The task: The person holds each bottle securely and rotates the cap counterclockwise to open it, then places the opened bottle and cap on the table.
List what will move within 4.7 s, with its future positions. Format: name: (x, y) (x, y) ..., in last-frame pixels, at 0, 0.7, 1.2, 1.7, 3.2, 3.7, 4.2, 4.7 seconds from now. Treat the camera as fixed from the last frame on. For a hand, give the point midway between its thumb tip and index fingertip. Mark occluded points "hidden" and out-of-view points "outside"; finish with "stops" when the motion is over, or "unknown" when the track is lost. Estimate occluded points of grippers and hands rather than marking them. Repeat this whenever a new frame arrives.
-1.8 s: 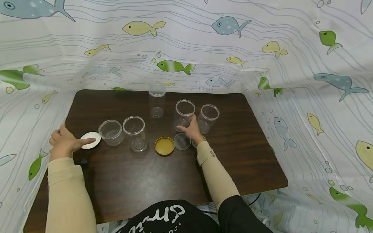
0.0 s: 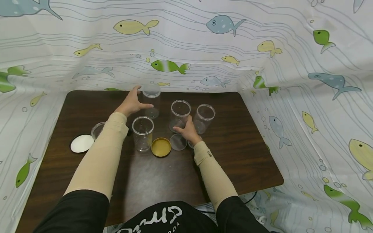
tall clear plastic jar: (152, 104) (151, 103) (138, 98) (117, 98) (130, 122) (131, 129) (138, 138) (140, 139)
clear plastic screw lid: (152, 90) (151, 90) (135, 80) (113, 78) (155, 113) (154, 114) (155, 118) (157, 119)
clear lidless plastic jar: (143, 134) (145, 133) (126, 137) stops
left hand: (142, 95) (144, 93) (132, 82) (110, 81) (138, 121) (138, 128) (142, 133) (143, 133)
right hand: (176, 121) (176, 121) (176, 121) (176, 120) (147, 110) (147, 111) (149, 117) (154, 118)

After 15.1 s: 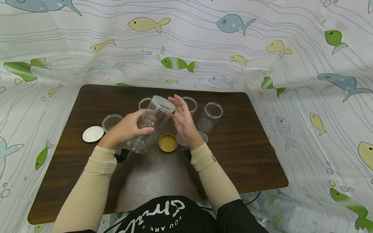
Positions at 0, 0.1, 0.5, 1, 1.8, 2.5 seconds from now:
tall clear plastic jar: (149, 126) (149, 126) (151, 128) (153, 132) (142, 133) (136, 138)
clear plastic screw lid: (163, 104) (163, 103) (167, 108) (166, 111) (169, 109) (162, 125)
left hand: (151, 122) (150, 122) (152, 124) (154, 128) (139, 132) (133, 138)
right hand: (171, 103) (170, 103) (164, 107) (164, 108) (164, 108) (156, 125)

